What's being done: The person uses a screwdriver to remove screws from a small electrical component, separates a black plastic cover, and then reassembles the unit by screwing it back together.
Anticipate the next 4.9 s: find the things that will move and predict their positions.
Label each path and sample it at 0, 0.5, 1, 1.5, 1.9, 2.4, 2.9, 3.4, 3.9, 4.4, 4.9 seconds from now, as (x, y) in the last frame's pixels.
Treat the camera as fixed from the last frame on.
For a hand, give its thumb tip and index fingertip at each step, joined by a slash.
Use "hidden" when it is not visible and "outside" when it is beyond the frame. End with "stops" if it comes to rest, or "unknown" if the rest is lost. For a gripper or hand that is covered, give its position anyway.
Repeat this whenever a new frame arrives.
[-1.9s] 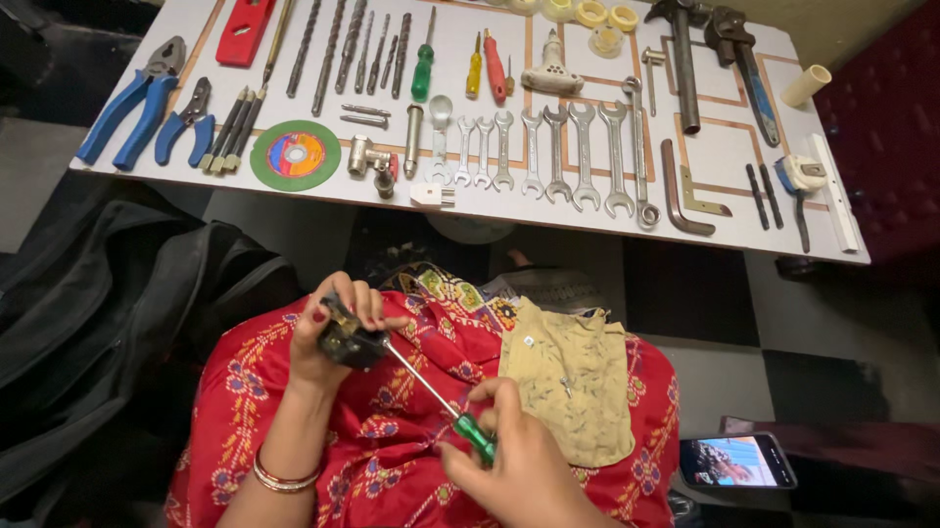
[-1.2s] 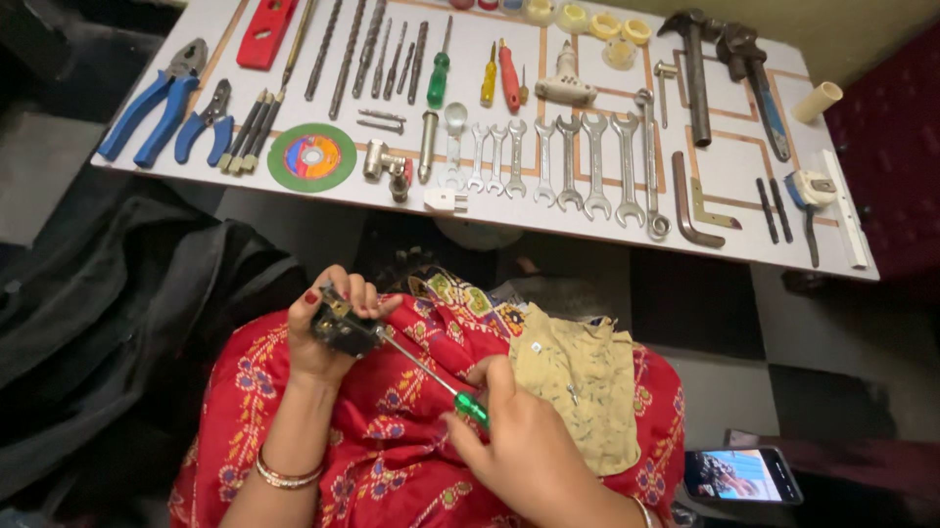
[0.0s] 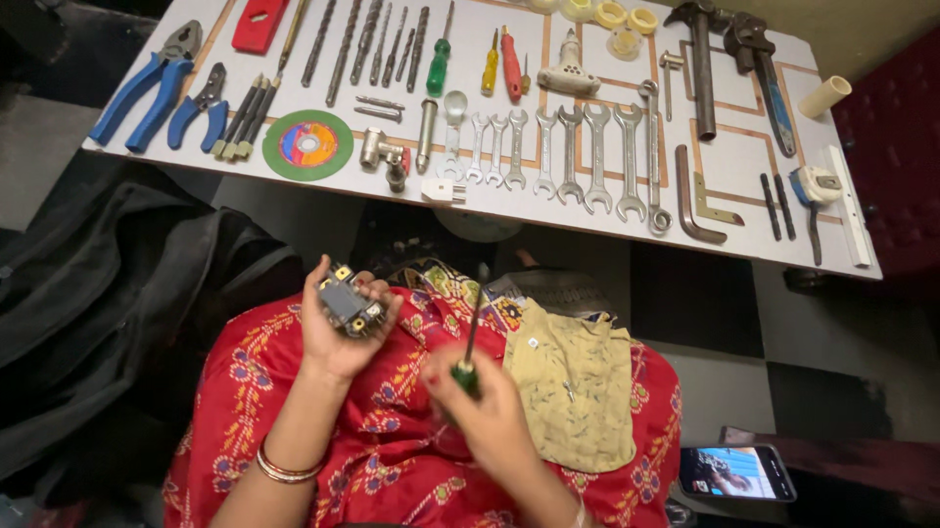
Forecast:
black electrical contactor: (348, 304) (374, 310) (374, 309) (365, 313) (365, 312) (378, 313) (384, 318) stops
long green-handled screwdriver: (468, 356) (427, 336) (444, 325) (420, 347) (511, 341) (569, 387) (566, 376) (554, 345) (537, 322) (523, 339) (517, 350)
left hand: (322, 259)/(351, 289) (354, 277)/(386, 289) (350, 275)/(385, 287) (366, 294)/(388, 302) (355, 283)/(384, 297) (358, 279)/(394, 300) (361, 279)/(400, 301) stops
right hand: (434, 377)/(429, 376) (410, 330)/(402, 313) (414, 319)/(413, 302) (410, 346)/(391, 310) (489, 339)/(483, 305) (565, 402)/(574, 386) (568, 387)/(576, 384) (549, 358)/(553, 346) (541, 341)/(540, 330) (547, 356)/(535, 345) (539, 360)/(534, 353)

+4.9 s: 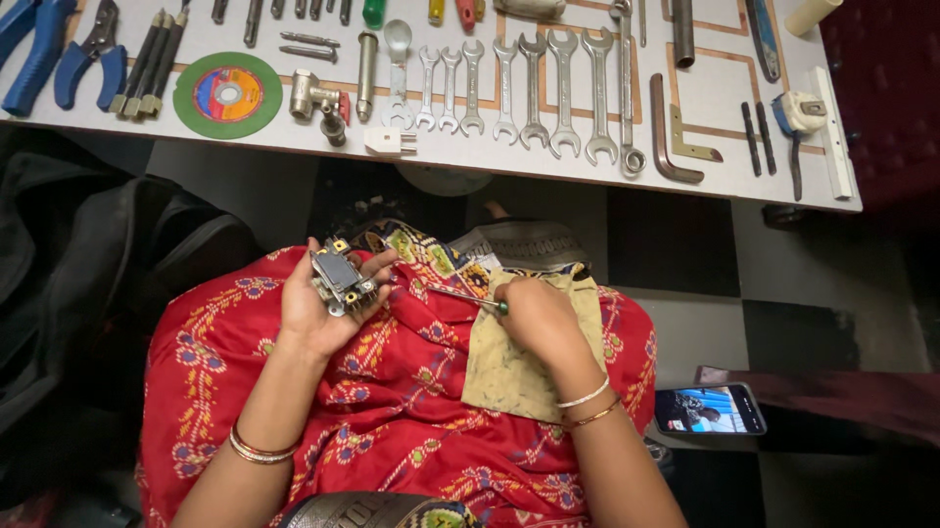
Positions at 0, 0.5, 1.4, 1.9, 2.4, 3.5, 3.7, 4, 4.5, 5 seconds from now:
black electrical contactor: (342, 277) (340, 277) (341, 277) (345, 279) (349, 281) (345, 280) (345, 278) (342, 279) (332, 272) (322, 275)
long green-handled screwdriver: (485, 304) (503, 281) (487, 281) (411, 319) (340, 325) (336, 330) (333, 339) (327, 340) (405, 268) (375, 306)
small screw with square washer: hidden hidden (422, 292) (359, 301) hidden hidden hidden hidden hidden hidden
left hand: (308, 239)/(355, 255) (305, 240)/(353, 256) (303, 238)/(354, 252) (303, 237)/(360, 254) (320, 246)/(356, 252) (321, 245)/(349, 250) (318, 245)/(351, 251) (313, 241)/(350, 251) (289, 232)/(345, 248) (274, 228)/(339, 242)
right hand: (507, 313)/(502, 306) (502, 301)/(503, 288) (442, 301)/(441, 286) (375, 315)/(369, 297) (375, 301)/(337, 276) (355, 308)/(346, 291) (363, 313)/(350, 298) (363, 324)/(348, 310) (434, 299)/(416, 264) (414, 330)/(398, 309)

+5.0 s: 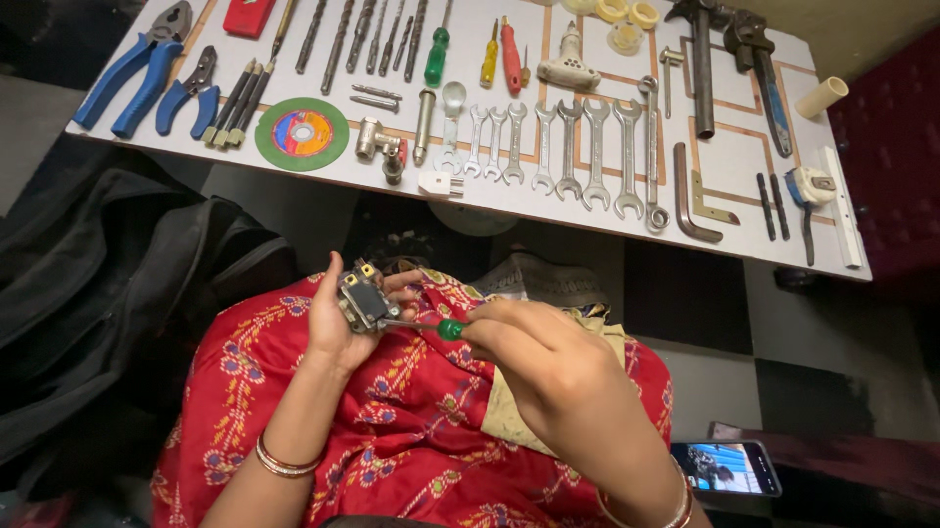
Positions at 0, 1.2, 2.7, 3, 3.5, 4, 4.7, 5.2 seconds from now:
black electrical contactor: (366, 301) (371, 300) (373, 300) (372, 299) (376, 301) (376, 303) (382, 304) (385, 306)
long green-handled screwdriver: (448, 329) (436, 334) (435, 332) (427, 328) (442, 329) (445, 318) (430, 314) (435, 312)
left hand: (327, 254)/(385, 272) (330, 254)/(396, 269) (333, 253)/(393, 276) (335, 254)/(387, 274) (338, 253)/(391, 276) (343, 258)/(395, 276) (352, 262)/(404, 275) (354, 261)/(405, 279)
right hand: (480, 353)/(470, 333) (478, 360)/(451, 332) (468, 365)/(487, 326) (478, 379)/(461, 349) (507, 365)/(474, 323) (484, 335)/(482, 298) (464, 345)/(450, 311) (454, 318)/(461, 289)

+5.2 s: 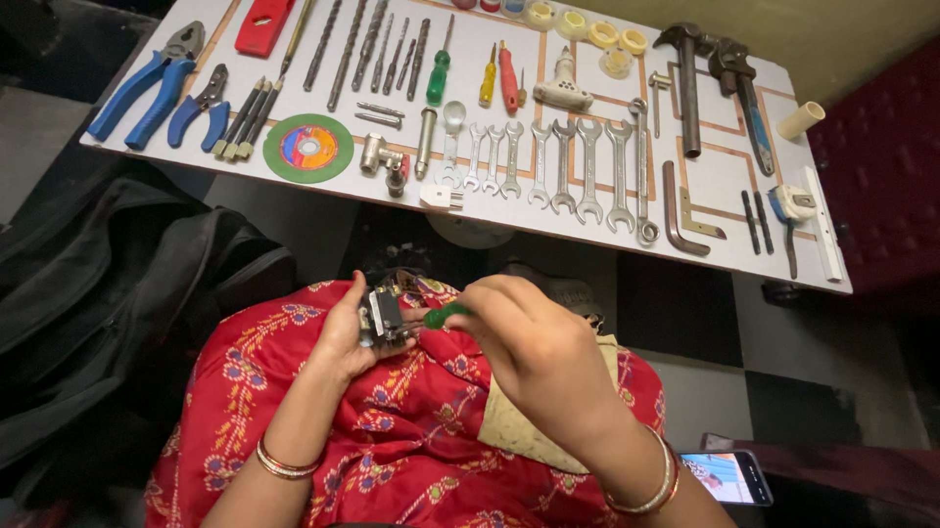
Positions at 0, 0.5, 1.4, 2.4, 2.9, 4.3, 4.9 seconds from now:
right hand: (454, 324)/(461, 296) (448, 330)/(454, 306) (474, 350)/(456, 310) (463, 339)/(463, 303) (476, 336)/(488, 315) (470, 329)/(465, 303) (471, 338)/(455, 297)

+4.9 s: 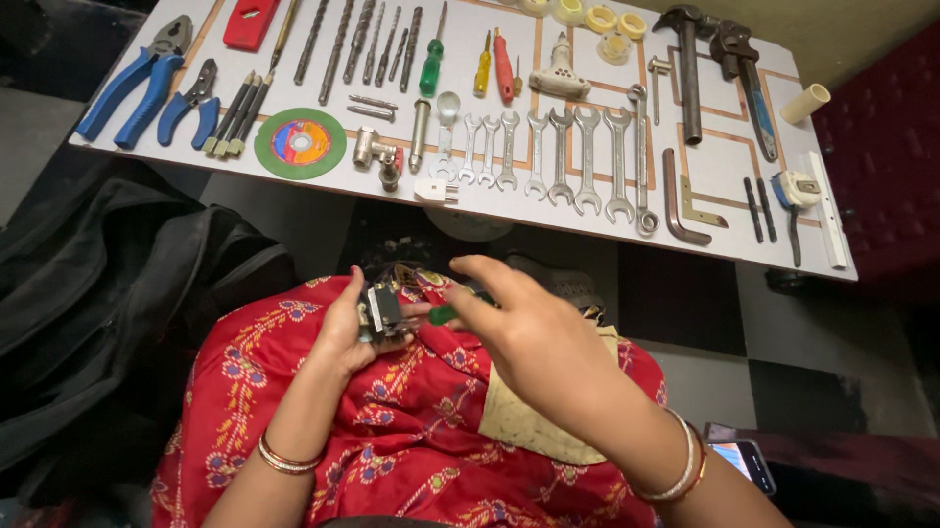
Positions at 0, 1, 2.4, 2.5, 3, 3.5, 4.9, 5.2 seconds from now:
black electrical contactor: (382, 311) (377, 326) (403, 360) (402, 360) (407, 364) (408, 367) (415, 367) (415, 371)
long green-handled screwdriver: (439, 314) (437, 378) (552, 379) (550, 381) (493, 388) (461, 394) (429, 402) (436, 403)
small metal screw: hidden (566, 391) hidden hidden (444, 366) hidden hidden hidden
left hand: (352, 268)/(405, 286) (370, 280)/(388, 296) (391, 280)/(434, 343) (393, 281)/(434, 344) (395, 287)/(440, 346) (399, 290)/(442, 345) (401, 301)/(443, 349) (407, 297)/(446, 350)
right hand: (471, 330)/(454, 290) (475, 405)/(478, 379) (562, 396)/(561, 387) (562, 399)/(561, 388) (452, 384)/(459, 345) (437, 376)/(455, 331) (443, 387)/(445, 370) (446, 386)/(442, 363)

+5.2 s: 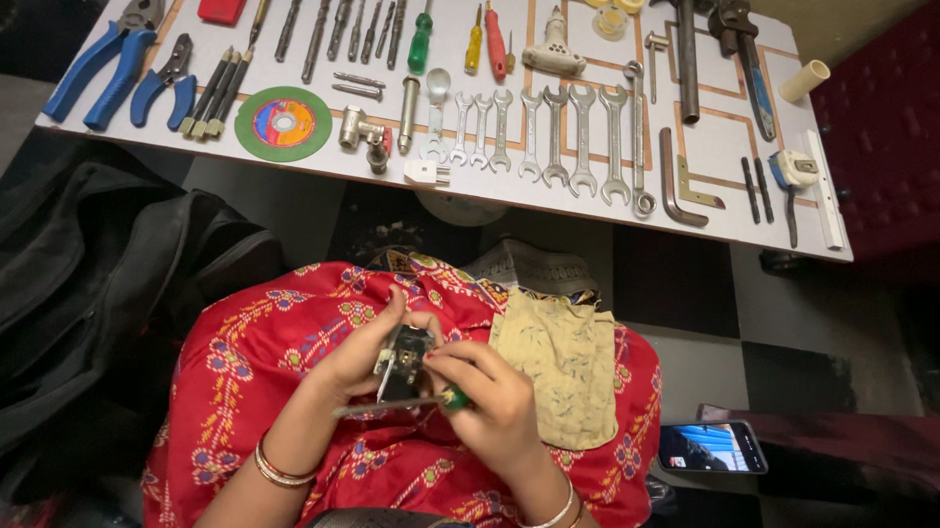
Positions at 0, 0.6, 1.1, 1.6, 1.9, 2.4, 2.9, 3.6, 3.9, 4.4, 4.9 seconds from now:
black electrical contactor: (404, 364) (424, 355) (409, 332) (399, 328) (402, 329) (402, 344) (417, 280) (402, 281) (405, 282) stops
long green-handled screwdriver: (426, 400) (476, 345) (468, 326) (449, 310) (473, 306) (440, 320) (478, 304) (442, 310) (445, 300) (442, 295) (440, 291)
left hand: (394, 287)/(437, 341) (398, 329)/(442, 318) (390, 285)/(450, 323) (387, 278)/(445, 317) (387, 280)/(437, 325) (365, 271)/(453, 327) (368, 283)/(417, 255) (385, 275)/(399, 259) (389, 278)/(399, 256) (392, 281)/(400, 261) (410, 295)/(411, 264)
right hand: (436, 382)/(432, 359) (469, 349)/(468, 331) (464, 336)/(466, 314) (453, 331)/(455, 310) (440, 351)/(451, 294) (438, 363)/(422, 311) (420, 316)/(447, 275) (419, 318)/(434, 277) (426, 312)/(439, 282) stops

